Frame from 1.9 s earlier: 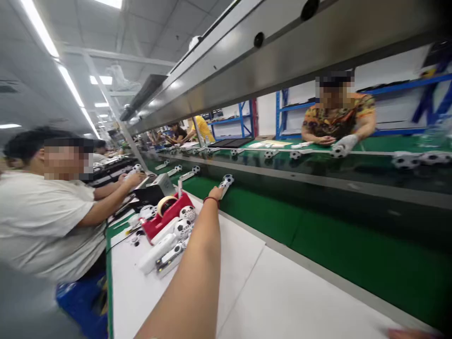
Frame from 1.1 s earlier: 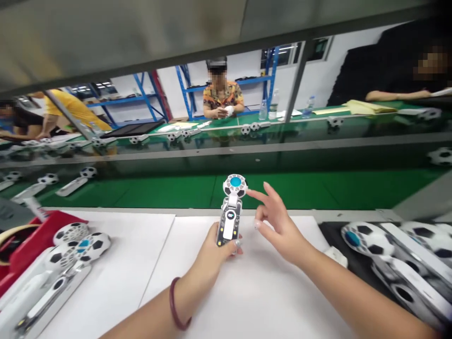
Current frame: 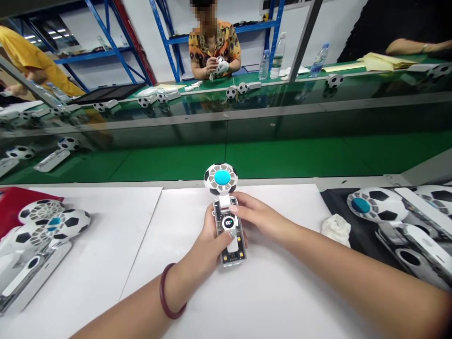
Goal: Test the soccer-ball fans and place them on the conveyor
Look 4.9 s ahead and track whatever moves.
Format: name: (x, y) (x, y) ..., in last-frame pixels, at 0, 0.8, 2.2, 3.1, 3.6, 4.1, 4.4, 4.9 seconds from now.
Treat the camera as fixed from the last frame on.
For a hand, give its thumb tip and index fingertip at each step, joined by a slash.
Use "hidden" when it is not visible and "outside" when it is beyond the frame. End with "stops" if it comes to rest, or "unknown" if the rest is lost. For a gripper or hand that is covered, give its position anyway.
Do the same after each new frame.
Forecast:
soccer-ball handheld fan: (227, 213) (227, 213) (243, 226) hidden hidden (290, 181) (234, 213) (222, 202)
left hand: (238, 226)/(229, 205) (239, 227)/(230, 205) (251, 255)/(247, 216) (221, 225)/(233, 206) unknown
right hand: (226, 207)/(221, 203) (226, 211)/(221, 204) (234, 218)/(217, 203) unknown

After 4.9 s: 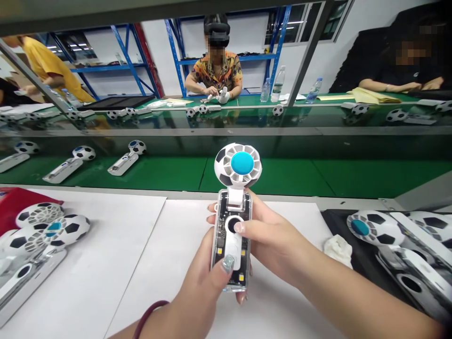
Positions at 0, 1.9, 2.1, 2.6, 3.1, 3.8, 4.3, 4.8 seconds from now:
soccer-ball handheld fan: (235, 217) (368, 147) stops
soccer-ball handheld fan: (127, 158) hidden (171, 158) (246, 205) (241, 195) (231, 200) stops
right hand: (232, 229)/(219, 197) (229, 212)/(219, 193) (230, 209)/(222, 190) (248, 191)/(243, 172) (254, 175)/(251, 169) (224, 207)/(231, 187) stops

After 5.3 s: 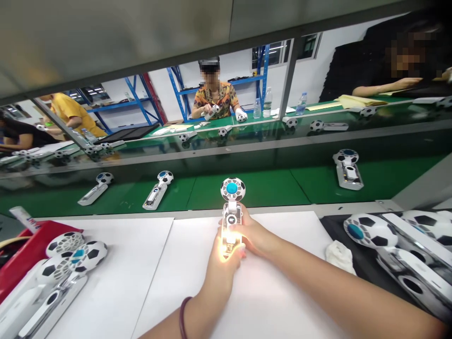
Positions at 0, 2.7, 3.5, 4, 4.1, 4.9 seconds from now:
soccer-ball handheld fan: (232, 217) (292, 172) (287, 172) stops
soccer-ball handheld fan: (158, 189) (198, 184) (237, 208) (235, 213) (233, 212) (236, 225)
left hand: (243, 244)/(232, 229) (204, 196)/(199, 196) (241, 232)/(231, 218) (231, 223)/(229, 221) (228, 223)/(228, 222) (246, 236)/(238, 223)
right hand: (228, 227)/(230, 206) (272, 174)/(278, 173) (262, 188)/(262, 169) (267, 179)/(263, 175) (251, 190)/(246, 192) (234, 221)/(232, 214)

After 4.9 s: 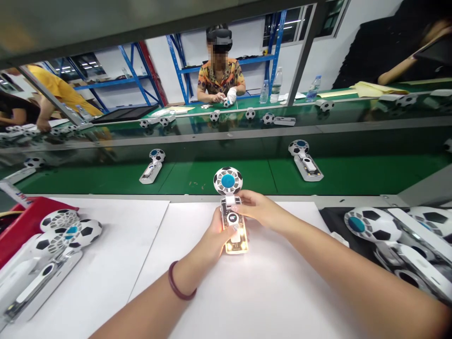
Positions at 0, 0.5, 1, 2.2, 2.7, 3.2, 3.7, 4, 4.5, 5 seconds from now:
soccer-ball handheld fan: (232, 211) (232, 211) (244, 221) (242, 223) (265, 190) (284, 161) (275, 156) stops
soccer-ball handheld fan: (152, 166) (152, 166) (152, 166) (152, 166) (169, 165) (192, 161) (222, 159) (253, 182) (252, 194) (238, 199)
left hand: (241, 223)/(234, 209) (241, 224)/(233, 209) (249, 241)/(243, 214) (248, 250)/(248, 213) (193, 179)/(198, 175) (201, 173)/(196, 173) (226, 177)/(223, 174) (251, 212)/(235, 198) (246, 216)/(236, 203) (240, 213)/(236, 208)
right hand: (230, 207)/(229, 200) (231, 208)/(229, 201) (232, 211)/(226, 208) (234, 213)/(233, 214) unknown

